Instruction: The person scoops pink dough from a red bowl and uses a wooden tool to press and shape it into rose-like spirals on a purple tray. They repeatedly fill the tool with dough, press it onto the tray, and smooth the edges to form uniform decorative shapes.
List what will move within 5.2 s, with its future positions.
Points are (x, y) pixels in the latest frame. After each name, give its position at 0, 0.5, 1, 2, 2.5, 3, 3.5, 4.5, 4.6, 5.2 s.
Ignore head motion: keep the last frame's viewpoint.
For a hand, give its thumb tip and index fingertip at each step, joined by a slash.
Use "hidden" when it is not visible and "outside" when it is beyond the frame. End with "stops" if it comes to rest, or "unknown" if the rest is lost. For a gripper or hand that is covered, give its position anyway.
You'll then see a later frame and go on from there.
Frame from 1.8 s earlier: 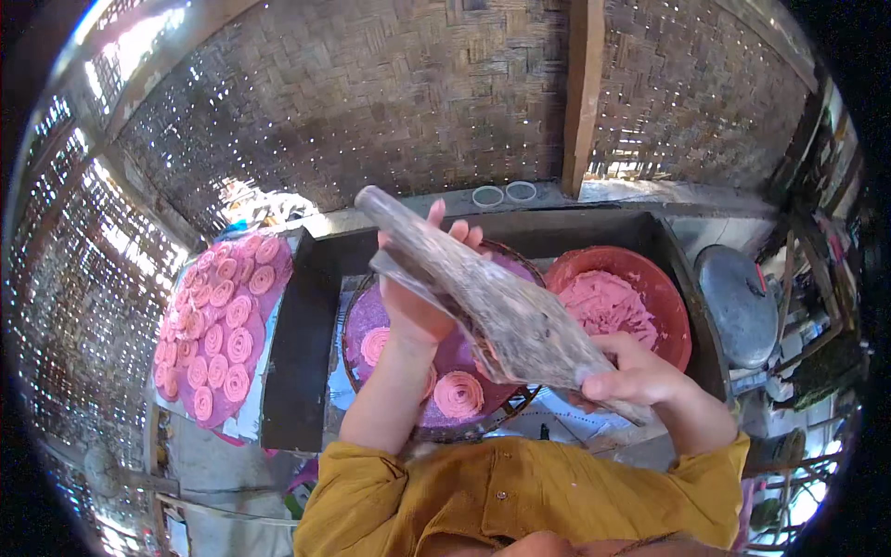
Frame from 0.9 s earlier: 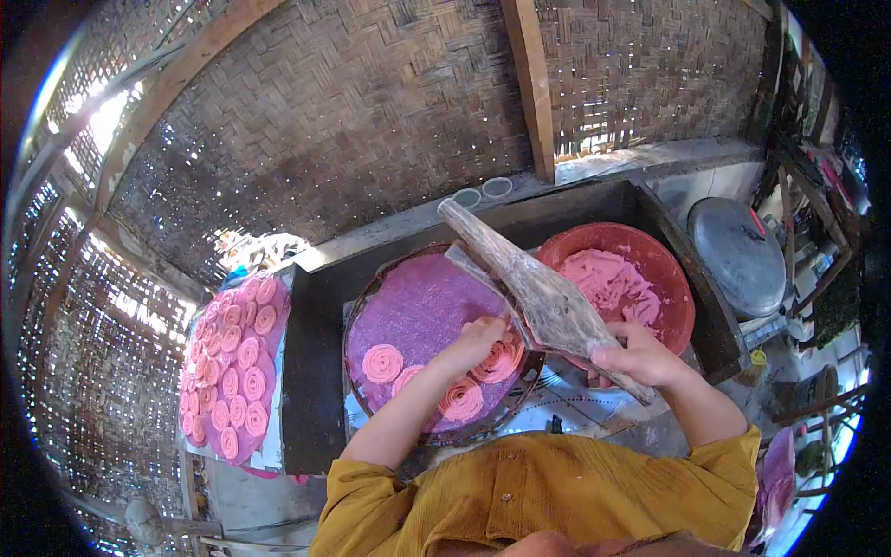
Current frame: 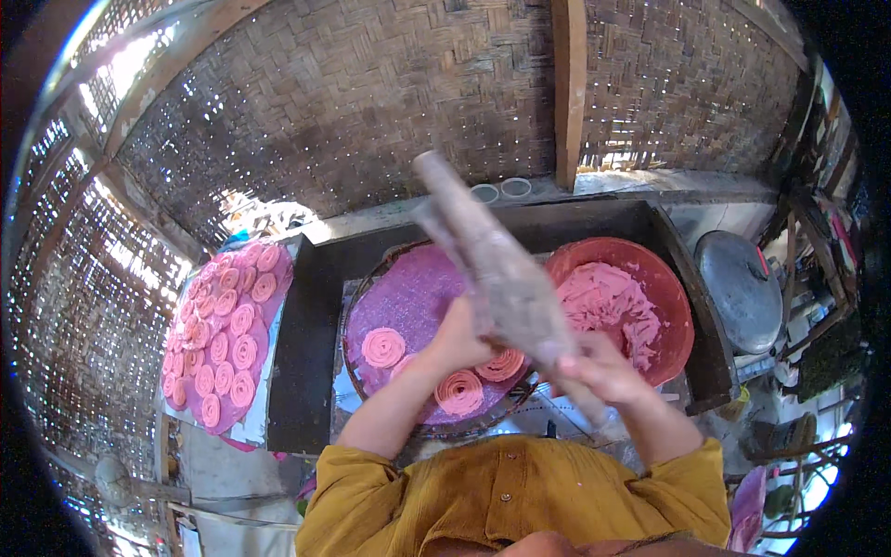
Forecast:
wooden press handle with white plunger: (512, 285) (266, 431) (259, 444) (285, 462) (462, 323) (485, 333) (471, 338) (434, 363) (438, 369) (453, 353)
wooden press handle with brass nozzle: (480, 299) (307, 447) (296, 455) (319, 457) (423, 355) (462, 360) (462, 370) (421, 388) (426, 395) (431, 373)
left hand: (504, 327)/(497, 282) (275, 415)/(299, 394) (264, 432)/(288, 407) (302, 428)/(325, 417) (419, 349)/(421, 310) (350, 272)/(382, 244) (346, 284)/(358, 254) (293, 298)/(294, 262) (297, 304)/(297, 270) (319, 282)/(327, 248)
right hand: (566, 361)/(541, 350) (540, 338)/(539, 325) (505, 364)/(511, 350) (528, 418)/(531, 393) (523, 367)/(500, 404) (536, 343)/(528, 374) (537, 352)/(545, 377) (535, 383)/(553, 390) (537, 387)/(553, 394) (534, 381)/(556, 383)

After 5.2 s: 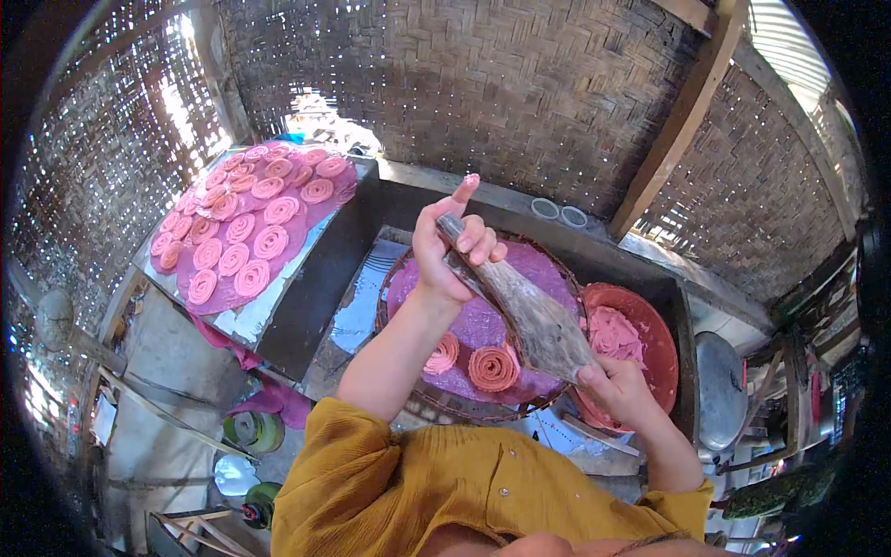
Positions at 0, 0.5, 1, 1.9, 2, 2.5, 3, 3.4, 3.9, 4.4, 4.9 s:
wooden press handle with white plunger: (536, 319) (530, 295) (505, 294) (487, 304) (487, 308) (510, 306) (542, 300) (556, 301) (562, 302) (548, 293) (637, 370)
wooden press handle with brass nozzle: (507, 330) (502, 299) (474, 294) (459, 314) (457, 315) (478, 308) (513, 306) (527, 309) (532, 310) (519, 294) (572, 380)
left hand: (443, 201)/(472, 175) (417, 191)/(472, 175) (407, 169)/(450, 150) (428, 262)/(454, 265) (428, 292)/(447, 296) (448, 369)/(450, 362) (472, 394)/(468, 387) (478, 393)/(475, 368) (483, 392)/(488, 359) (535, 331)/(532, 298) (563, 382)/(559, 368)
right hand: (581, 372)/(588, 384) (569, 354)/(574, 364) (545, 349)/(550, 359) (533, 367)/(521, 370) (531, 368)/(519, 370) (544, 369)/(530, 371) (577, 368)/(558, 378) (591, 370)/(566, 378) (583, 373)/(566, 378) (566, 369)/(552, 363) (602, 400)/(640, 352)

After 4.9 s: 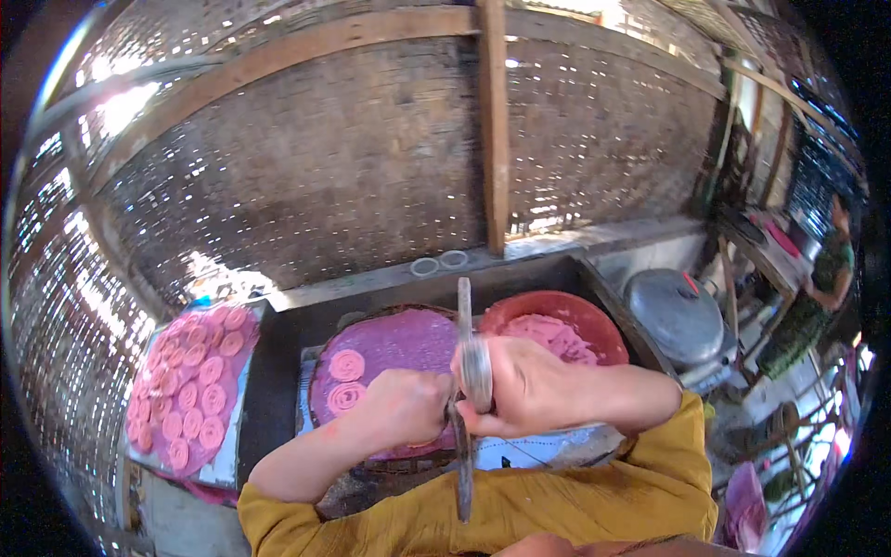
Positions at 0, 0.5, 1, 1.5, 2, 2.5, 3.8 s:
wooden press handle with white plunger: (477, 373) (539, 333) (272, 410) (205, 438) (180, 473) (179, 490) hidden
wooden press handle with brass nozzle: (462, 404) (369, 368) (210, 419) (164, 447) hidden hidden (353, 445)
flat dough spatula: (567, 381) (572, 380) (576, 378) (577, 342) (542, 371) (534, 381) (380, 437)
left hand: (454, 409)/(445, 400) (376, 350)/(387, 325) (198, 418)/(207, 389) (166, 448)/(165, 426) (157, 460)/(154, 443) (151, 476)/(148, 461) (368, 445)/(356, 416)
right hand: (469, 411)/(460, 360) (606, 316)/(636, 297) (565, 381)/(573, 380) (585, 360)/(576, 347) (549, 383)/(543, 379) (533, 393)/(533, 387) (430, 407)/(398, 380)

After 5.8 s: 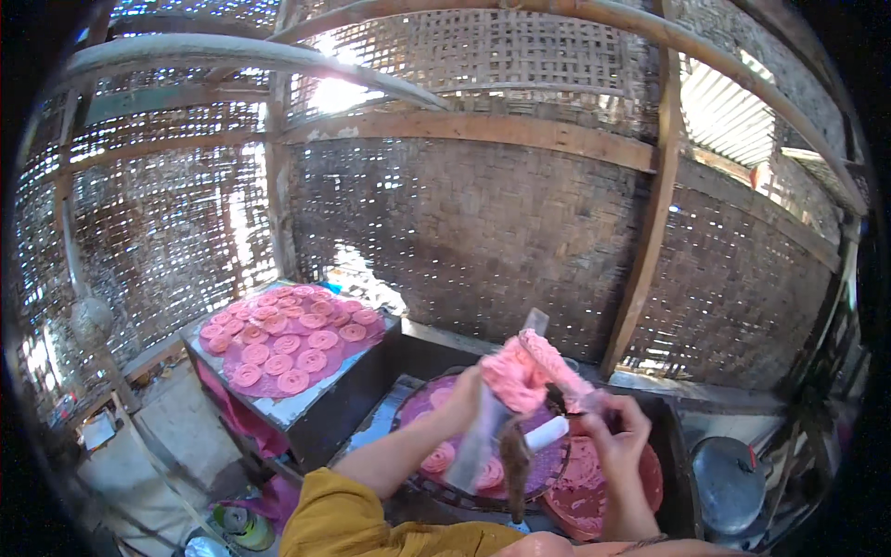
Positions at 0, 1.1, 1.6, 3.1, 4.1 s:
wooden press handle with white plunger: (515, 453) (603, 465) (578, 468) (595, 405) (514, 395)
wooden press handle with brass nozzle: (493, 401) (599, 424) (573, 411) (494, 411) (488, 415)
flat dough spatula: (571, 386) (649, 443) (639, 456) hidden hidden
left hand: (492, 360)/(514, 362) (606, 396)/(616, 399) (592, 401)/(595, 397) (521, 426)/(524, 388) (505, 449)/(510, 420)
right hand: (584, 418)/(598, 400) (645, 457)/(661, 445) (637, 468)/(652, 453) (598, 412)/(579, 414) (499, 470)/(526, 410)

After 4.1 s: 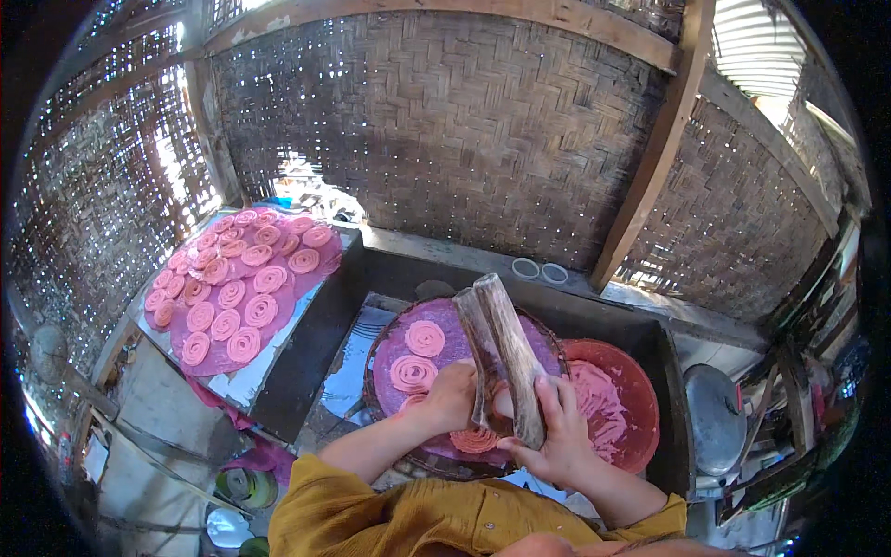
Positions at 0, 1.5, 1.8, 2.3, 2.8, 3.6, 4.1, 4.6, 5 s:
wooden press handle with white plunger: (515, 355) (509, 333) (505, 336) (504, 336) (496, 340) (506, 325) (495, 323) (505, 323) (529, 342)
wooden press handle with brass nozzle: (477, 365) (485, 361) (480, 361) (479, 354) (472, 359) (479, 331) (468, 327) (479, 331) (493, 353)
left hand: (502, 408)/(504, 369) (420, 265)/(430, 241) (405, 261)/(418, 230) (402, 259)/(416, 222) (387, 257)/(405, 217) (472, 315)/(482, 311) (448, 332)/(453, 347) (455, 365)/(444, 370) (435, 299)/(452, 296)
right hand: (502, 450)/(534, 380) (549, 372)/(535, 369) (555, 385)/(539, 378) (563, 398)/(555, 387) (553, 405)/(547, 391) (531, 382)/(536, 364) (514, 379)/(515, 365) (527, 384)/(524, 371) (556, 405)/(542, 394)

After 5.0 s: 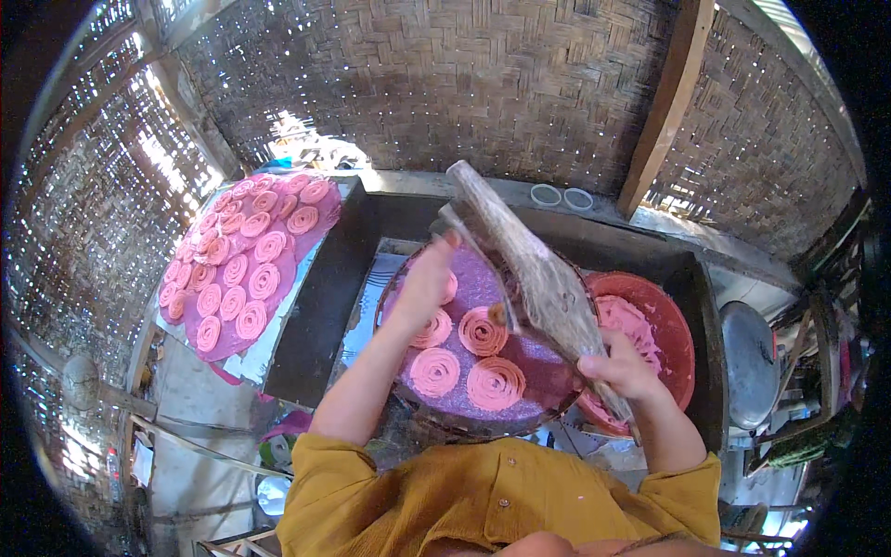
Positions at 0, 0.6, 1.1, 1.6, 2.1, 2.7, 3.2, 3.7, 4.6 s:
wooden press handle with white plunger: (547, 287) (590, 322) (590, 324) (592, 341) (588, 332) (617, 349) (621, 333) (632, 331) (690, 435)
wooden press handle with brass nozzle: (507, 301) (567, 347) (567, 352) (564, 358) (559, 351) (588, 352) (595, 337) (605, 332) (578, 412)
left hand: (434, 244)/(458, 238) (504, 218)/(531, 206) (504, 230)/(516, 201) (501, 232)/(516, 202) (482, 221)/(497, 188) (574, 284)/(594, 294) (571, 327)/(572, 330) (563, 348)/(568, 331) (547, 416)/(557, 396)
right hand: (579, 364)/(565, 346) (622, 352)/(609, 378) (624, 367)/(626, 384) (635, 382)/(633, 391) (628, 379)/(632, 387) (647, 395)/(645, 396) (645, 379)/(641, 379) (653, 382)/(649, 382) (625, 461)/(664, 416)

